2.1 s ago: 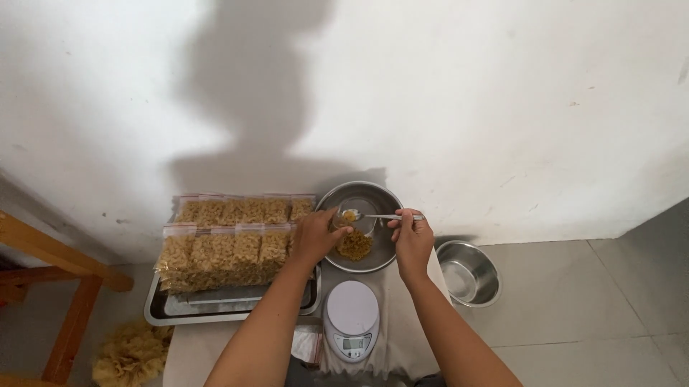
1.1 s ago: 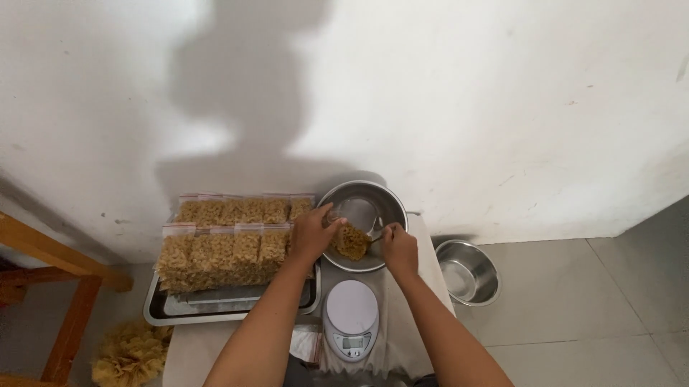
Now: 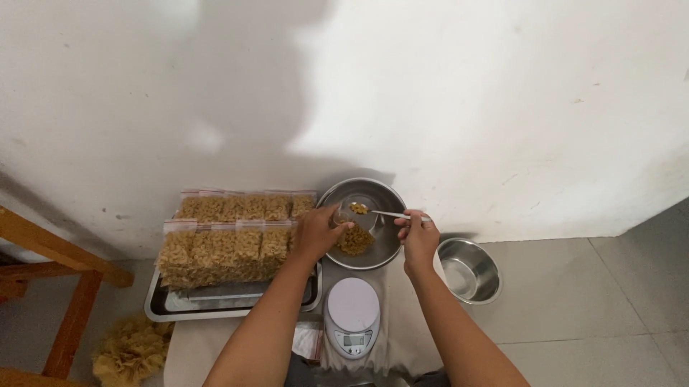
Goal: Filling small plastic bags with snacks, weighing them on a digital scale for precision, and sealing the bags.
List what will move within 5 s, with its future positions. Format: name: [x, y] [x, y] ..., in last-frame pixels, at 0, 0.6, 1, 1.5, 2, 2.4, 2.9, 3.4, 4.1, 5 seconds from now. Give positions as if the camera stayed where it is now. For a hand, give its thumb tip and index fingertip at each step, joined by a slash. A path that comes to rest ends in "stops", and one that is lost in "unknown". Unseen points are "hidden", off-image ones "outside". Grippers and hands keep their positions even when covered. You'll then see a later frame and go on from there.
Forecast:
metal spoon: [390, 214] [387, 213] [385, 211] [385, 208] [395, 223] [409, 240] [425, 256] [399, 278] [414, 270] [444, 259]
small zip bag of snacks: [343, 217] [344, 219] [345, 219] [344, 222] [346, 233] [354, 249] [357, 263] [348, 296] [355, 295] [364, 291]
left hand: [353, 223]/[337, 206] [352, 226]/[338, 207] [353, 225]/[339, 207] [352, 225]/[339, 206] [348, 221]/[344, 208] [356, 242]/[354, 223] [360, 260]/[361, 237] [369, 290]/[364, 264] [370, 286]/[365, 253] [372, 299]/[366, 269]
right hand: [416, 214]/[404, 212] [411, 209]/[397, 211] [411, 210]/[397, 211] [409, 205]/[395, 208] [424, 217]/[409, 219] [443, 237]/[428, 236] [456, 251]/[439, 254] [420, 270]/[409, 276] [433, 264]/[424, 269] [477, 257]/[462, 257]

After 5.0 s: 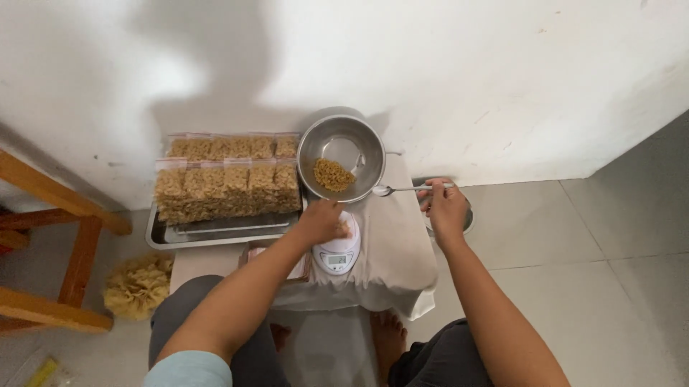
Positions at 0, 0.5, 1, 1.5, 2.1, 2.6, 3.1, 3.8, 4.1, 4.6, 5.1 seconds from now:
metal spoon: [410, 188] [393, 183] [358, 162] [356, 163] [358, 164] [370, 160] [379, 150] [385, 166] [393, 167] [371, 207] [367, 214]
small zip bag of snacks: [340, 228] [339, 217] [322, 180] [320, 175] [320, 172] [318, 173] [322, 189] [322, 230] stops
left hand: [347, 234]/[342, 208] [349, 221]/[339, 207] [332, 185]/[321, 173] [334, 180]/[325, 168] [333, 176]/[327, 165] [328, 176]/[320, 166] [332, 196]/[327, 181] [340, 208]/[329, 188] [303, 175]/[297, 158] [320, 189]/[317, 174] [324, 199]/[320, 187]
right hand: [440, 184]/[427, 185] [419, 173]/[407, 177] [374, 157]/[365, 161] [379, 153]/[367, 157] [382, 155]/[370, 157] [395, 154]/[382, 154] [398, 145]/[387, 150] [406, 157]/[395, 162] [414, 157]/[404, 163] [391, 188]/[383, 196] [390, 202]/[379, 207]

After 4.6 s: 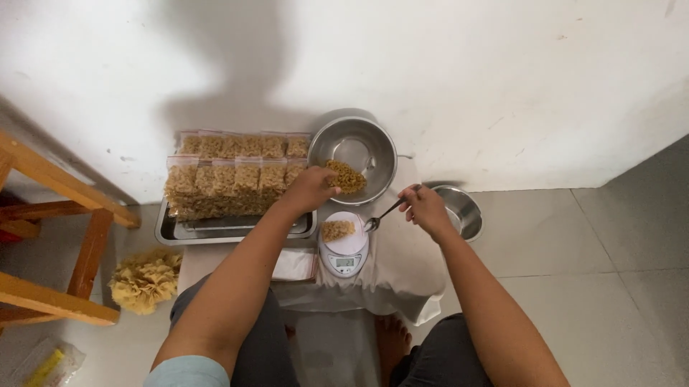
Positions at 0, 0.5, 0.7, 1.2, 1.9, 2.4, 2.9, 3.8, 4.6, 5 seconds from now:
metal spoon: [389, 210] [383, 216] [387, 221] [393, 225] [401, 204] [410, 185] [412, 177] [374, 182] stops
small zip bag of snacks: [339, 229] [339, 229] [339, 229] [339, 229] [339, 229] [339, 229] [346, 237] [346, 147] stops
left hand: [339, 191]/[335, 175] [342, 200]/[338, 188] [341, 200]/[336, 188] [339, 200]/[334, 189] [337, 199]/[333, 187] [344, 209]/[339, 198] [358, 229]/[355, 231] [344, 142]/[344, 144] [350, 149]/[346, 146] [349, 148]/[348, 147]
right hand: [409, 191]/[401, 199] [407, 205]/[396, 209] [414, 211]/[402, 214] [423, 220]/[409, 222] [437, 202]/[425, 203] [436, 185]/[424, 183] [442, 174]/[426, 175] [338, 166]/[348, 166] [343, 157]/[354, 162] [347, 153]/[357, 157]

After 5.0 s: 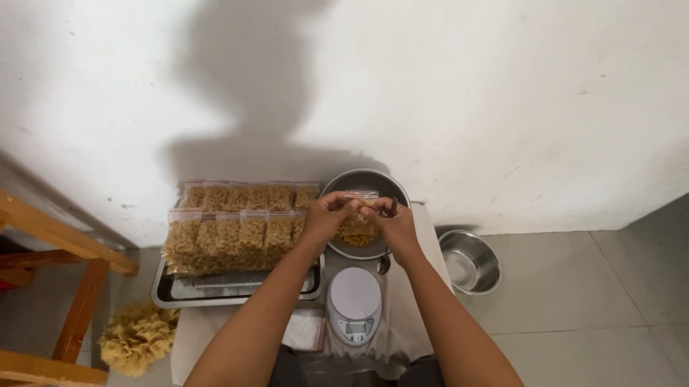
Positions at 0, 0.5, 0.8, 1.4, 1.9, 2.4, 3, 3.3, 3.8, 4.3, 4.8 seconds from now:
metal spoon: [389, 236] [391, 237] [392, 237] [389, 240] [386, 238] [390, 236] [388, 254] [384, 264] [353, 275] [384, 269] [417, 257]
small zip bag of snacks: [361, 212] [362, 218] [361, 222] [363, 222] [364, 220] [360, 222] [359, 229] [342, 238] [303, 251] [205, 216] [209, 205]
left hand: [358, 201]/[357, 198] [361, 203]/[361, 201] [361, 208]/[361, 206] [363, 206]/[363, 207] [360, 201]/[362, 205] [355, 199]/[358, 203] [354, 223]/[353, 220] [344, 225]/[343, 226] [313, 245]/[310, 248] [215, 212]/[213, 209] [208, 208]/[206, 206]
right hand: [357, 208]/[367, 211] [368, 207]/[371, 206] [364, 211]/[367, 209] [363, 208]/[367, 209] [363, 204]/[365, 208] [370, 204]/[370, 206] [375, 211]/[371, 213] [349, 233]/[354, 240] [309, 249]/[319, 254] [351, 242]/[350, 242] [398, 259]/[395, 256]

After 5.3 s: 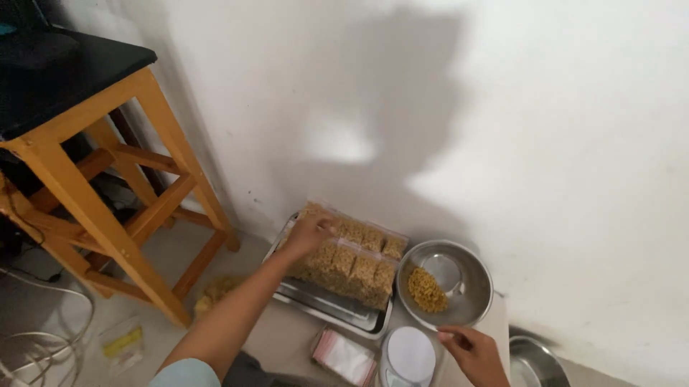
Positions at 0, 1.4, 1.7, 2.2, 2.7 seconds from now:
metal spoon: [465, 345] [434, 337] [437, 335] [450, 330] [440, 332]
empty clear zip bag: hidden [403, 289] [422, 285] [426, 286] [418, 278]
left hand: [332, 233]/[331, 223] [388, 282]/[386, 282] [420, 293]/[418, 292] [420, 293]/[418, 292] [418, 299]/[413, 294]
right hand: [441, 338]/[440, 334] [421, 300]/[416, 305] [427, 291]/[426, 294] [426, 288]/[437, 291] [424, 290]/[424, 289]

